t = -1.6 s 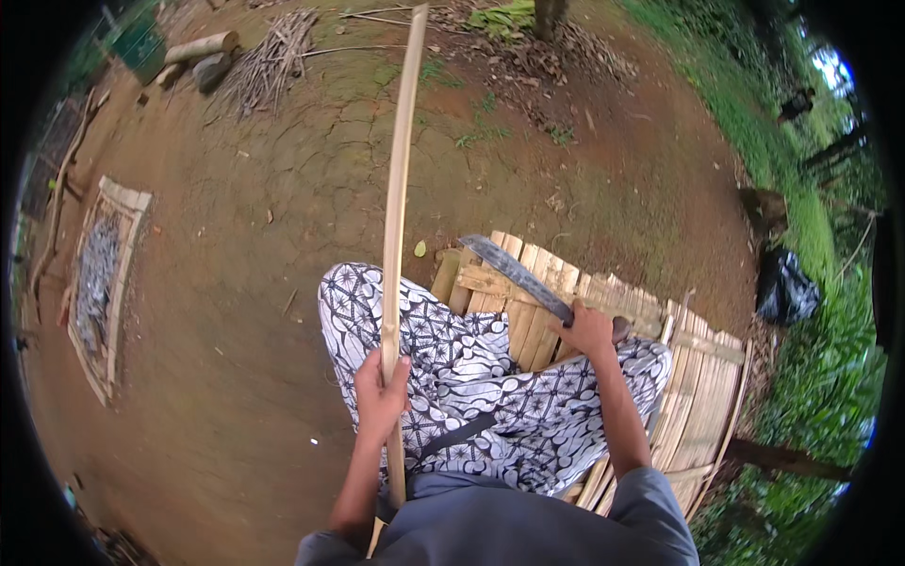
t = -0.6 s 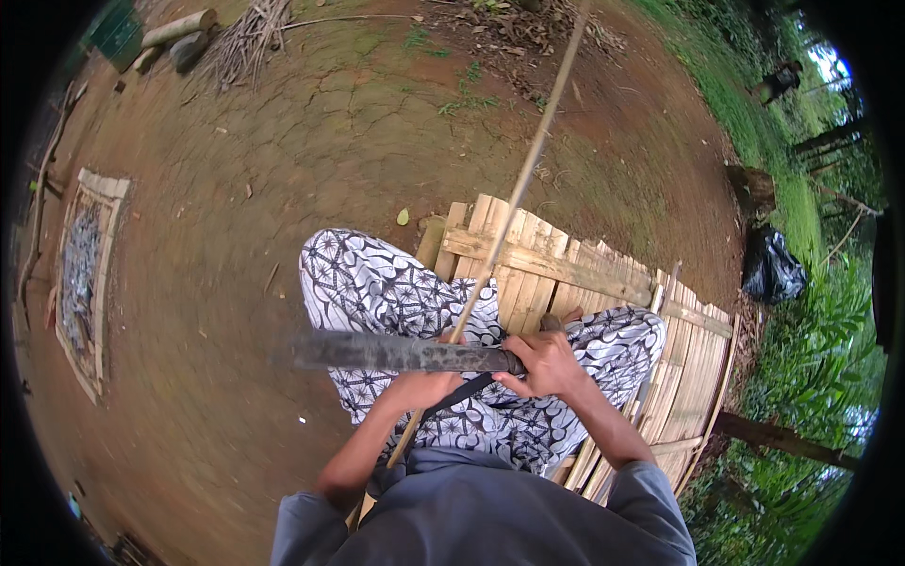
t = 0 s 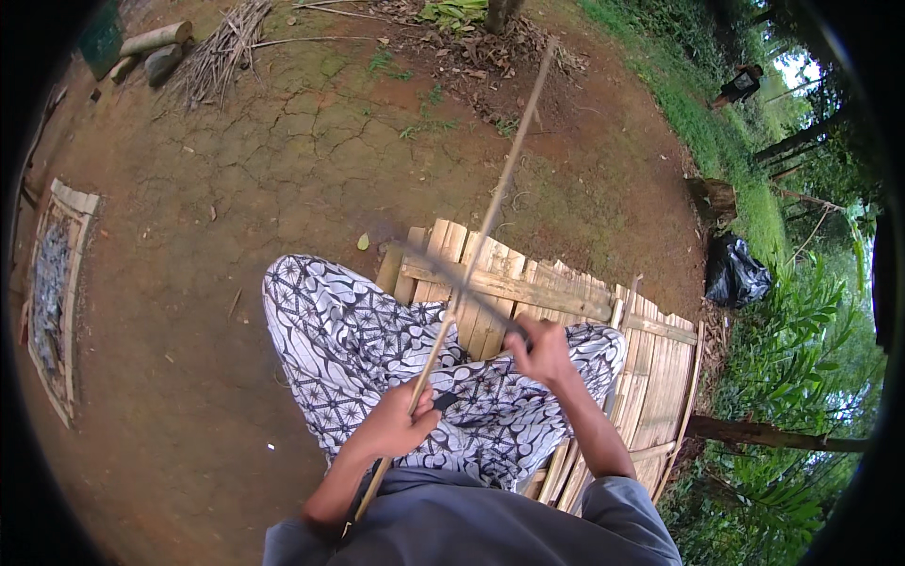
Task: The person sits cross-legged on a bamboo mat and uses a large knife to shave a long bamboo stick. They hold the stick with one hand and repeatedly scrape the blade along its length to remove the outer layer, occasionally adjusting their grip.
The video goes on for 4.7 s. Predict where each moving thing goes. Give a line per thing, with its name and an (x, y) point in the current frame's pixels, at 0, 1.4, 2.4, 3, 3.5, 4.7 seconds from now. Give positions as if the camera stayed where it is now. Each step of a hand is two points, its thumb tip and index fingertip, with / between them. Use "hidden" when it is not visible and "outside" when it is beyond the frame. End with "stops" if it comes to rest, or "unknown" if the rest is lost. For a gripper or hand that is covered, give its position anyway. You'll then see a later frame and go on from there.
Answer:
long split bamboo stick: (464, 283) (450, 253) (480, 261) (466, 262) (460, 257) (461, 234)
large dark-bladed knife: (467, 290) (455, 287) (404, 354) (419, 319) (406, 384) (414, 375)
left hand: (438, 415)/(419, 411) (405, 407)/(396, 399) (430, 390)/(417, 378) (422, 388)/(418, 377) (421, 392)/(411, 379) (408, 392)/(402, 375)
right hand: (504, 336)/(513, 334) (512, 360)/(522, 356) (474, 391)/(493, 374) (484, 378)/(500, 371) (478, 402)/(490, 386) (488, 385)/(511, 361)

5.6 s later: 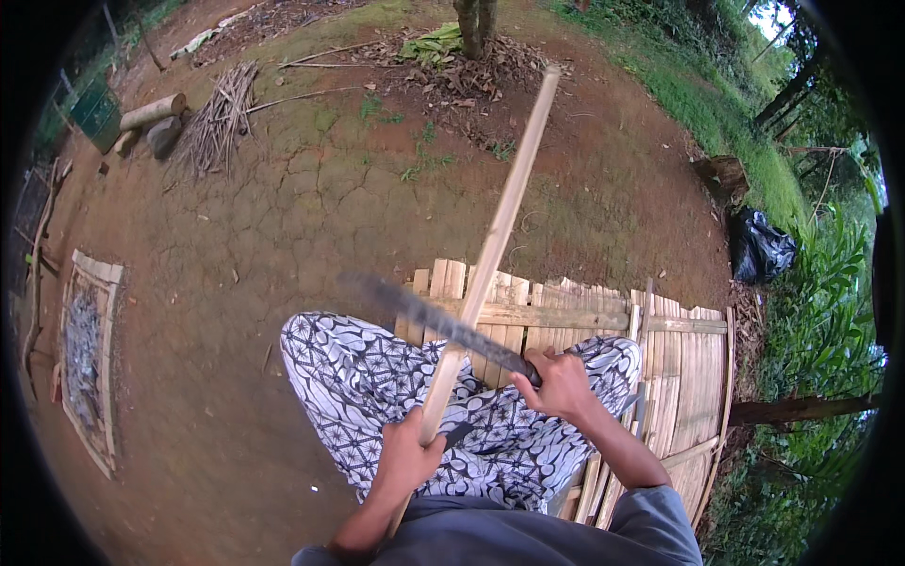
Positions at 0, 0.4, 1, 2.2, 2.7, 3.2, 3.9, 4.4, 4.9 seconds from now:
long split bamboo stick: (475, 297) (472, 301) (495, 305) (482, 276) (508, 271) (502, 278) (551, 329) (553, 303) (549, 296)
large dark-bladed knife: (455, 331) (434, 375) (470, 338) (572, 229) (588, 198) (587, 201) (520, 348) (519, 358) (539, 347)
left hand: (440, 437)/(424, 430) (433, 427)/(419, 413) (446, 467)/(418, 467) (411, 477)/(395, 476) (417, 484)/(403, 479) (415, 494)/(411, 480) (423, 492)/(433, 469) (421, 492)/(415, 477) (414, 484)/(411, 470)
right hand: (509, 376)/(530, 365) (501, 398)/(521, 375) (514, 381)/(525, 369) (591, 277)/(597, 282) (605, 265)/(608, 273) (609, 271)/(614, 276) (575, 371)/(585, 352) (593, 362)/(603, 345) (605, 356)/(617, 341)

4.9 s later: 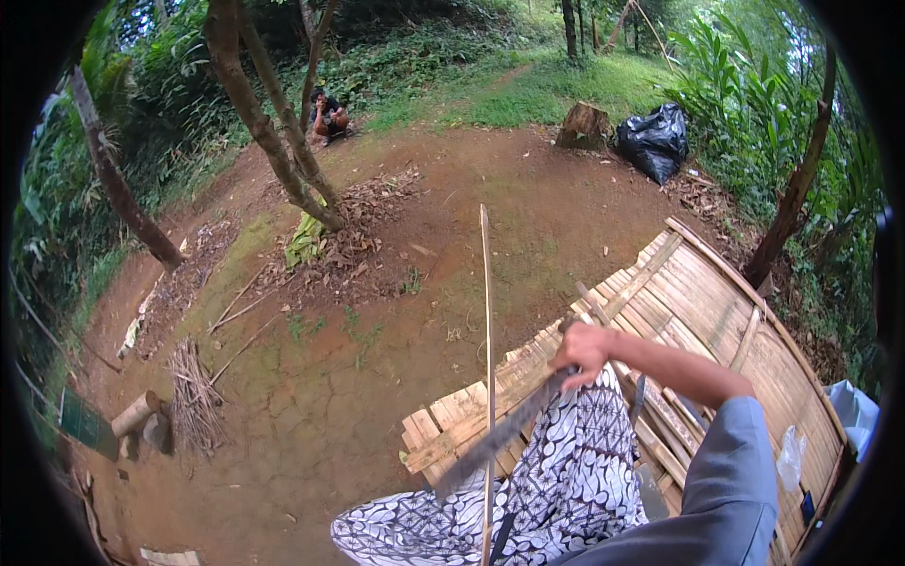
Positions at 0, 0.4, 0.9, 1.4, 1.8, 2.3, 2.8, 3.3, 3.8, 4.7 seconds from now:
long split bamboo stick: (491, 385) (508, 392) (451, 426) (403, 438) (351, 519) (383, 517) (412, 525) (368, 520) (395, 534) (447, 518)
large dark-bladed knife: (509, 427) (502, 427) (473, 454) (390, 409) (378, 381) (328, 450) (341, 442) (377, 541) (415, 521) (461, 529)
right hand: (563, 390)/(570, 367) (554, 388)/(555, 365) (516, 412)/(516, 389) (435, 395)/(454, 377) (427, 397)/(442, 409) (379, 508)/(365, 488) (372, 506)/(381, 505) (433, 538)/(432, 520) (458, 511)/(468, 489) (505, 493)/(517, 473)

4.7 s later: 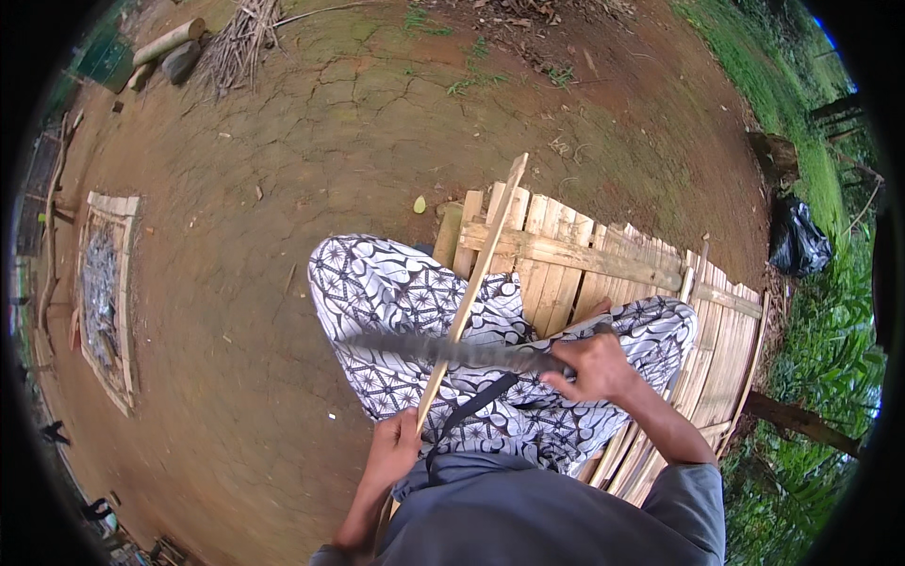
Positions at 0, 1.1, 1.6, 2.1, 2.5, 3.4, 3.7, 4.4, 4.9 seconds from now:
long split bamboo stick: (457, 325) (423, 342) (439, 336) (387, 325) (430, 305) (450, 325) (451, 338) (475, 301) (478, 295)
large dark-bladed knife: (467, 354) (503, 229) (594, 160) (481, 279) (387, 404) (420, 372) (478, 250) (438, 416) (427, 392)
left hand: (410, 412)/(418, 439) (389, 424)/(403, 452) (384, 426)/(396, 456) (394, 388)/(400, 398) (406, 385)/(422, 416) (426, 395)/(440, 423) (423, 404)/(439, 433) (432, 413)/(439, 415) (430, 400)/(433, 403)
right hand: (552, 362)/(568, 348) (543, 298)/(560, 292) (611, 200)/(627, 210) (544, 331)/(566, 326) (470, 409)/(489, 382) (494, 397)/(515, 380) (514, 334)/(535, 332) (519, 411)/(537, 383) (515, 396)/(537, 376)

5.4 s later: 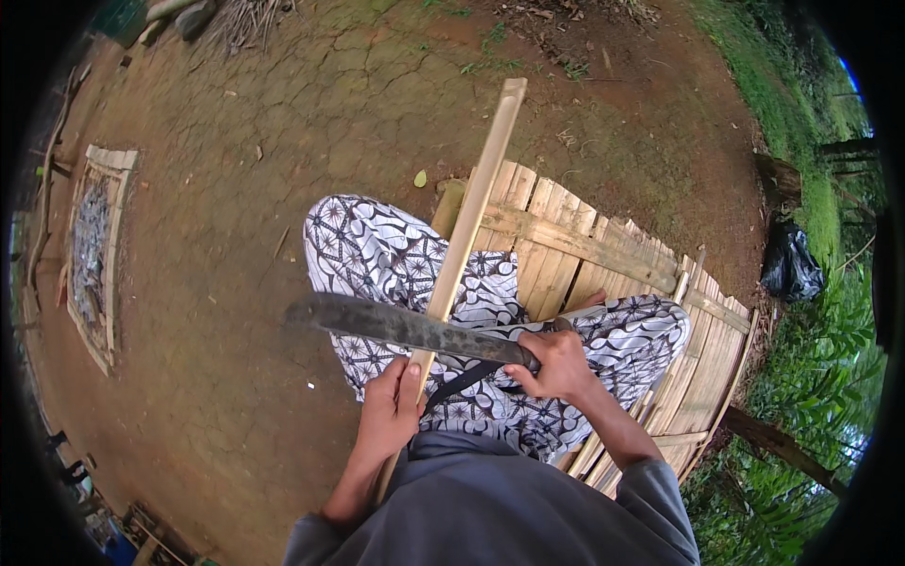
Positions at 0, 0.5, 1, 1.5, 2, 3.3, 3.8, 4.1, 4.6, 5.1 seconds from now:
long split bamboo stick: (451, 276) (455, 268) (470, 275) (464, 292) (459, 290) (529, 309) (461, 250) (530, 264) (504, 300) (505, 262)
large dark-bladed knife: (427, 334) (406, 352) (416, 395) (453, 319) (447, 307) (628, 132) (606, 165) (585, 158) (656, 187) (589, 194)
left hand: (414, 367)/(426, 380) (418, 373)/(428, 388) (422, 374)/(428, 392) (424, 388)/(429, 397) (421, 386)/(413, 390) (405, 418)/(395, 428) (434, 332)/(415, 344) (489, 325)/(482, 321) (382, 398)/(377, 394) (448, 378)/(438, 387)
right hand: (502, 373)/(523, 356) (500, 382)/(522, 368) (503, 383)/(528, 363) (531, 333)/(553, 319) (535, 321)/(554, 313) (647, 191)/(654, 209) (615, 230)/(612, 247) (563, 226)/(566, 236) (620, 204)/(625, 220) (574, 210)/(568, 226)

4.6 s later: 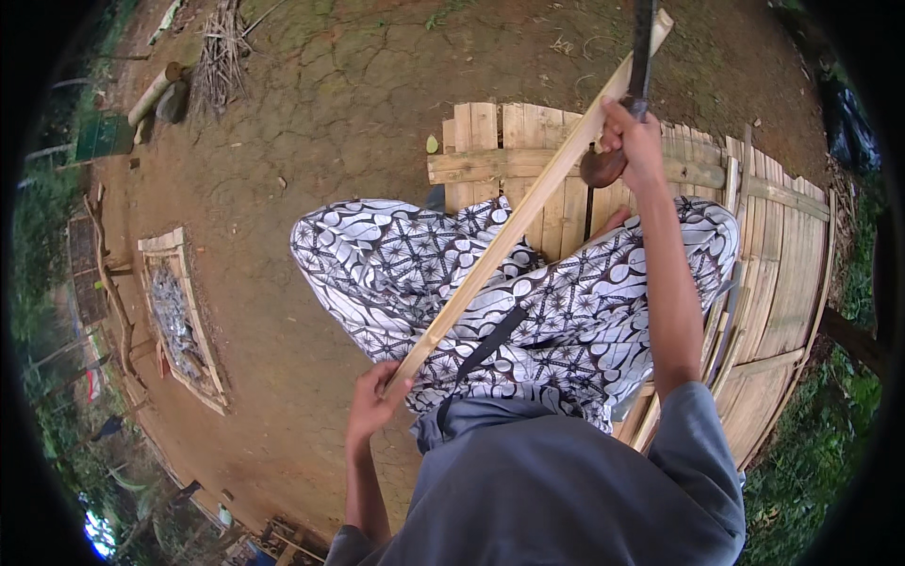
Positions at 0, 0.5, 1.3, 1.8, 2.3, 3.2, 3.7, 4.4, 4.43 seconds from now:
long split bamboo stick: (495, 255) (491, 212) (409, 160) (417, 171) (423, 161) (402, 186) (408, 188) (387, 173) (380, 179)
large dark-bladed knife: (641, 64) (561, 102) (386, 252) (387, 298) (374, 298) (408, 163) (409, 165) (393, 215) (408, 181)
left hand: (410, 376)/(410, 372) (455, 350)/(452, 359) (422, 311)/(426, 322) (421, 338)/(425, 347) (427, 320)/(432, 329) (412, 343)/(410, 341) (408, 340)/(409, 336) (390, 359)/(391, 366) (388, 360)/(390, 369)
right hand: (605, 100)/(619, 117) (548, 128)/(553, 147) (463, 275)/(486, 249) (464, 268)/(486, 240) (459, 299)/(471, 262) (473, 230)/(492, 211) (474, 224)/(493, 216) (477, 230)/(495, 216) (481, 214)/(499, 206)

